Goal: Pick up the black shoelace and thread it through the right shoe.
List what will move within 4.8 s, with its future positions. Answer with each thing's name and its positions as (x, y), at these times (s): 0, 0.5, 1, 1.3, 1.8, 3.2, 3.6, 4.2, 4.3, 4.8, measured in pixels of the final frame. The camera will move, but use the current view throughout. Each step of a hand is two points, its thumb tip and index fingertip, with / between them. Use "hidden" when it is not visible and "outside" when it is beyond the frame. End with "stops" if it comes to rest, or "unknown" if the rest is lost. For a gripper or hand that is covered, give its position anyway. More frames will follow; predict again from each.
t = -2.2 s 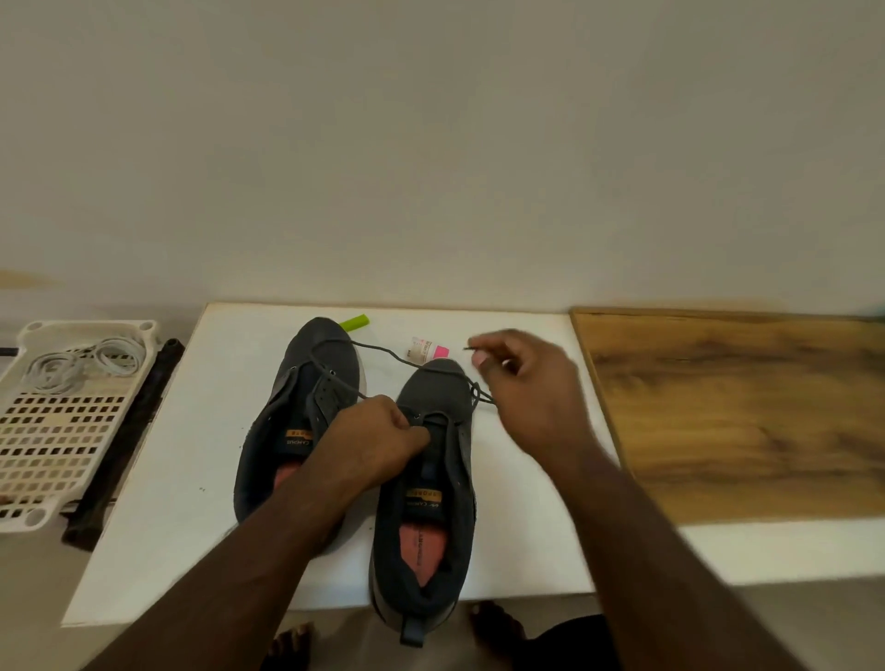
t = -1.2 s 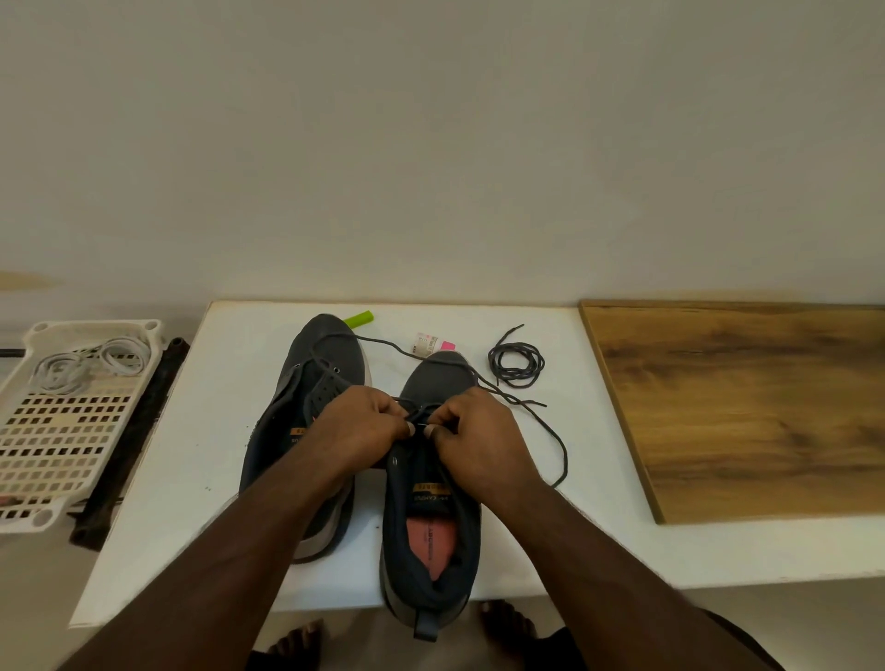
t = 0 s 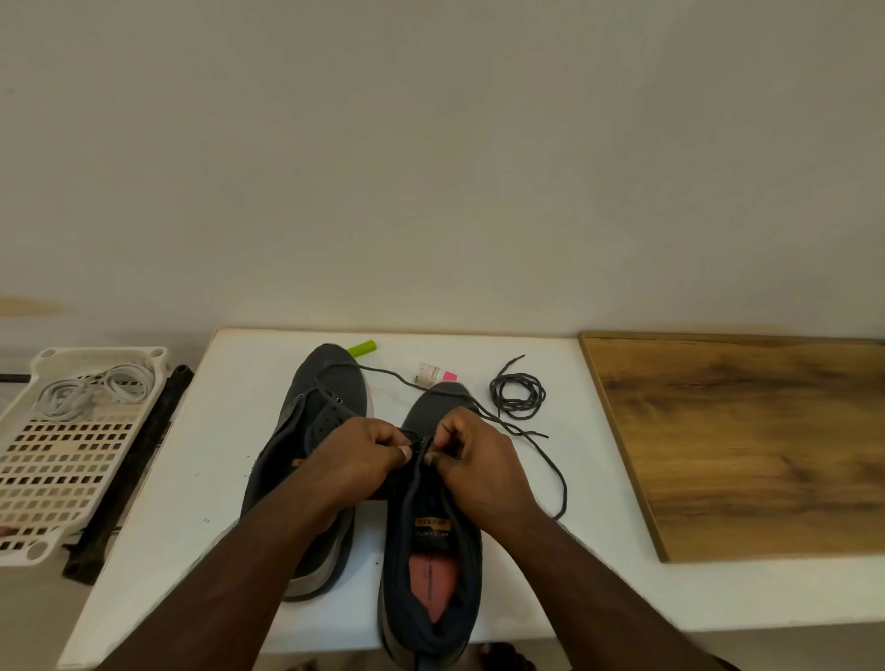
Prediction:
black shoelace: (487, 414) (487, 414) (488, 414) (488, 414) (488, 416) (456, 464) (442, 460) (432, 456) stops
left hand: (405, 450)/(414, 459) (410, 446)/(415, 458) (412, 450)/(413, 457) (411, 446)/(416, 458) (402, 444)/(407, 454) (396, 445)/(406, 454) (390, 451)/(398, 455) (379, 442)/(391, 428) (396, 467)/(409, 454) (393, 472)/(418, 444)
right hand: (433, 456)/(438, 451) (437, 455)/(442, 450) (441, 454)/(441, 450) (441, 455)/(443, 452) (438, 453)/(443, 453) (415, 522)/(424, 465) (410, 508)/(412, 462) (417, 494)/(412, 477) stops

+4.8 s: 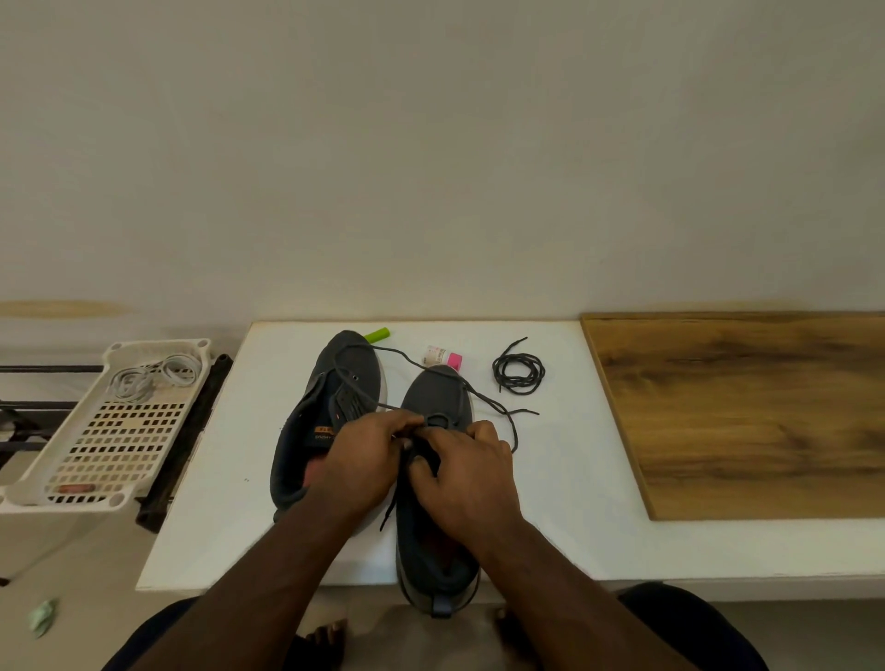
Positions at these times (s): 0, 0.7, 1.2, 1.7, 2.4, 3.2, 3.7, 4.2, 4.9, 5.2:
black shoelace: (431, 419) (411, 417) (399, 413) (437, 425) (446, 394) (432, 423) stops
left hand: (400, 435)/(422, 412) (384, 413)/(394, 402) (339, 376)/(362, 383) (404, 433)/(410, 426) (405, 434)/(412, 429) (397, 419)/(399, 440) (393, 403)/(394, 407) (370, 396)/(369, 415) (394, 414)/(365, 456) (397, 436)/(380, 449)
right hand: (416, 449)/(413, 436) (418, 452)/(411, 432) (418, 451)/(414, 435) (475, 420)/(473, 406) (514, 355)/(512, 349) (424, 460)/(416, 428) (424, 458)/(423, 447) (420, 460)/(423, 443) (584, 464)/(582, 461) (548, 395)/(538, 396)

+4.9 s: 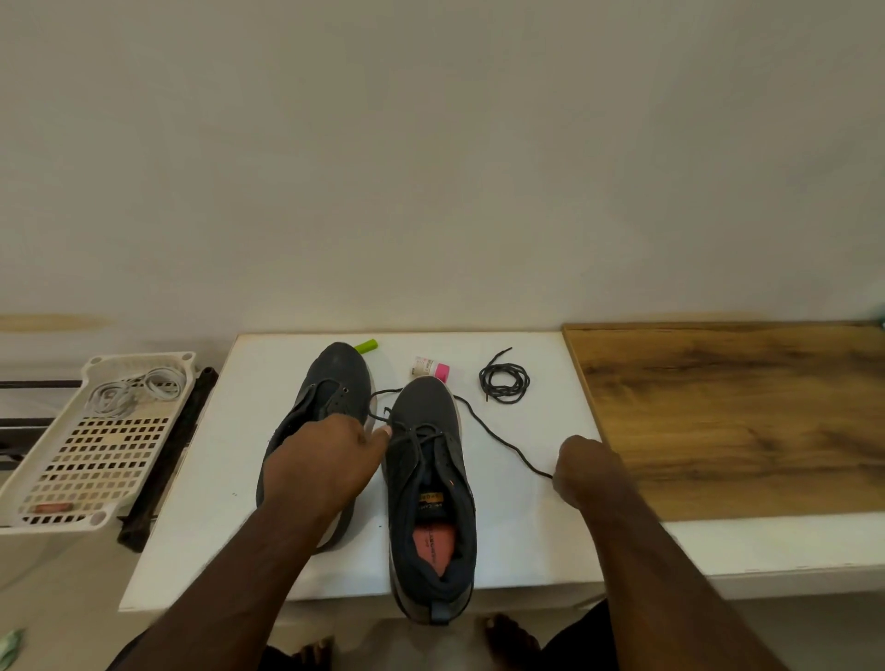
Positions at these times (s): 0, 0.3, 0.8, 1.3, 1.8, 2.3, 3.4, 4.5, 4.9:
black shoelace: (426, 432) (423, 432) (451, 415) (399, 354) (385, 392) (387, 394) (386, 403) stops
left hand: (386, 424)/(358, 466) (389, 445)/(373, 458) (432, 422)/(448, 381) (372, 362)/(375, 335) (365, 316)/(374, 305) (432, 438)/(437, 436) (439, 436)/(445, 439) (442, 434)/(446, 447) (438, 431)/(445, 440)
right hand: (569, 469)/(567, 466) (534, 403)/(525, 403) (460, 413)/(447, 402) (444, 453)/(452, 432) (425, 455)/(446, 433) (457, 444)/(463, 461) (467, 447)/(464, 447) (470, 437)/(461, 446) (469, 435)/(461, 445)

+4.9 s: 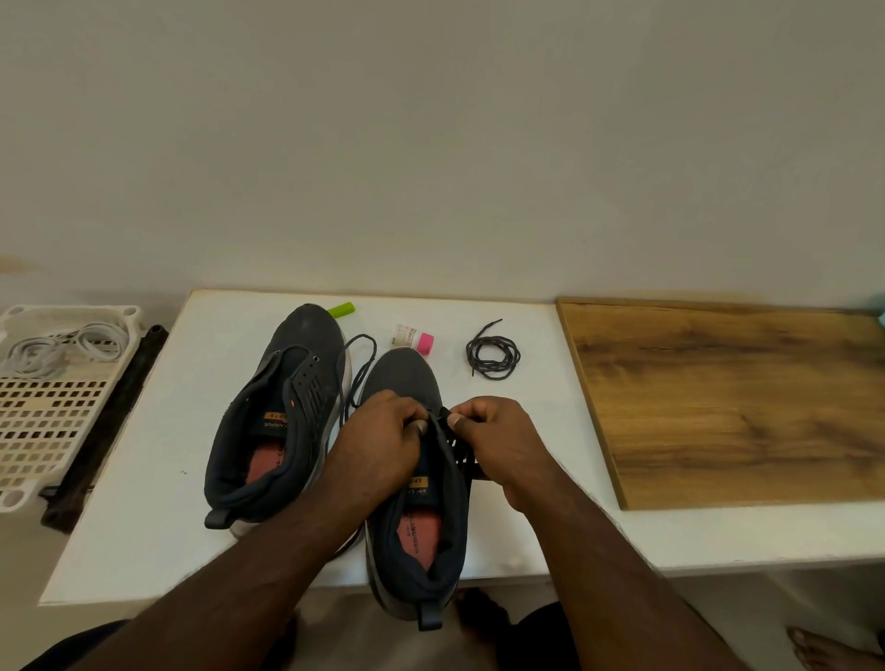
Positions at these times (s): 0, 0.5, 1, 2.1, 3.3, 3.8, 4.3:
black shoelace: (357, 380) (357, 381) (357, 381) (400, 415) (433, 418) (436, 409) (441, 414)
left hand: (420, 411)/(427, 420) (416, 412)/(422, 421) (416, 413)/(418, 429) (431, 467)/(436, 432) stops
right hand: (454, 416)/(444, 426) (449, 418)/(438, 428) (441, 410)/(433, 424) (445, 406)/(440, 412) (445, 397)/(445, 383) (438, 412)/(434, 412) (464, 381)/(459, 375)

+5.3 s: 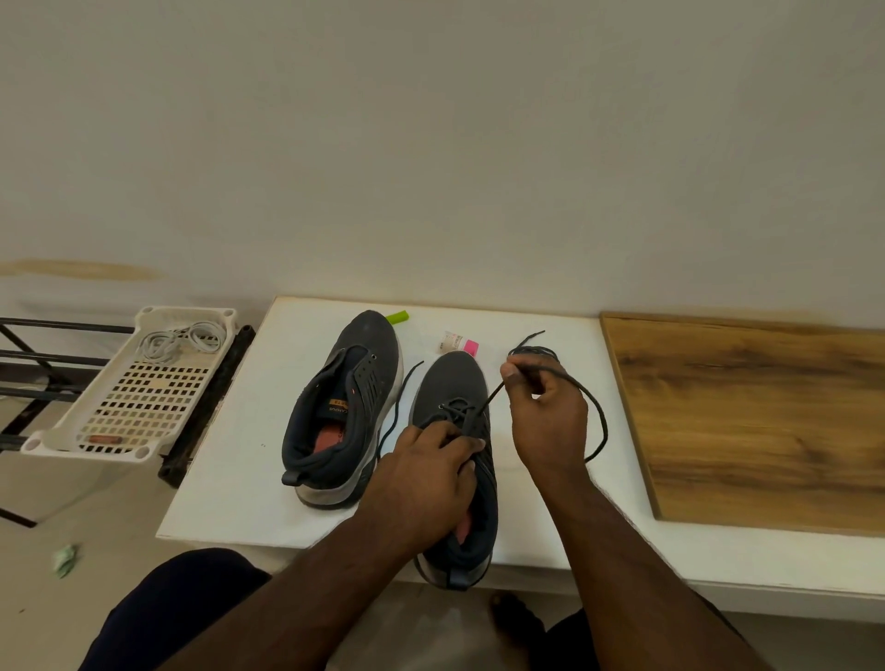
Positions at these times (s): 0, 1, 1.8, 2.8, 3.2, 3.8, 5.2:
black shoelace: (492, 396) (460, 428) (456, 442) (494, 406) (484, 408) (459, 411) (484, 390)
left hand: (471, 453)/(479, 428) (457, 411)/(465, 406) (429, 388)/(447, 395) (454, 409)/(437, 378) (460, 442)/(444, 424) (422, 421)/(434, 428) (425, 422)/(435, 421)
right hand: (510, 363)/(514, 356) (459, 440)/(461, 445) (487, 433)/(473, 414) (513, 370)/(508, 357) (479, 409)/(476, 404) (453, 425)/(449, 430) (456, 417)/(446, 417)

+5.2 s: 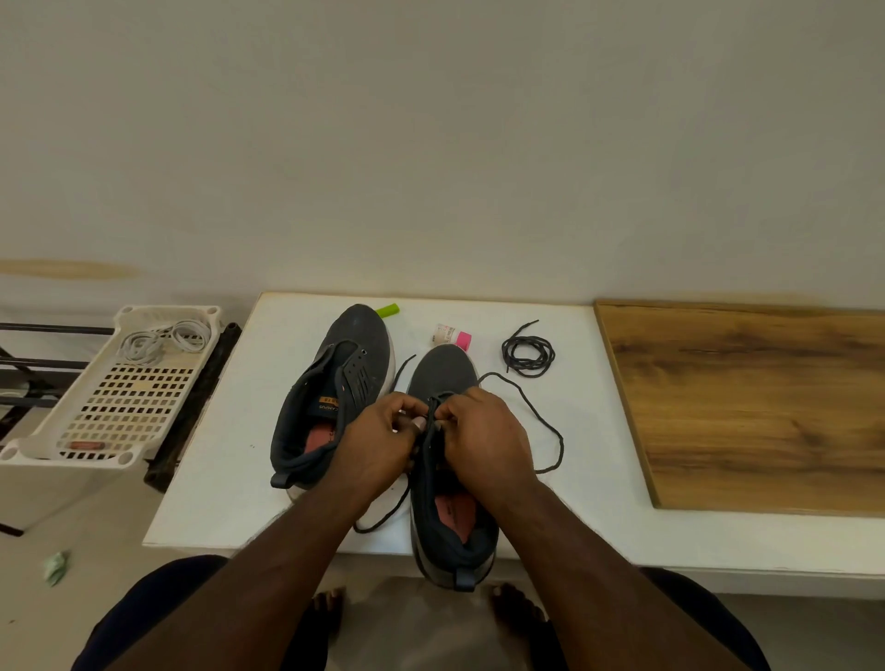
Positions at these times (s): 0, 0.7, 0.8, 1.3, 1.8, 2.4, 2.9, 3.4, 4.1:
black shoelace: (477, 383) (465, 418) (463, 420) (447, 415) (416, 416) (431, 413) (401, 417) (422, 415) (422, 426)
left hand: (418, 418)/(428, 416) (419, 419)/(427, 421) (414, 419)/(422, 422) (414, 407)/(419, 399) (373, 368)/(384, 372) (408, 422)/(409, 431) (349, 372)/(367, 373) (409, 402)/(405, 420) (413, 430)/(402, 445)
right hand: (449, 412)/(439, 412) (413, 488)/(413, 427) (410, 482)/(415, 422) (412, 476)/(421, 428) (415, 477)/(421, 427) (413, 477)/(419, 431) (414, 478)/(420, 430) (412, 479)/(418, 431) (413, 477)/(420, 447)

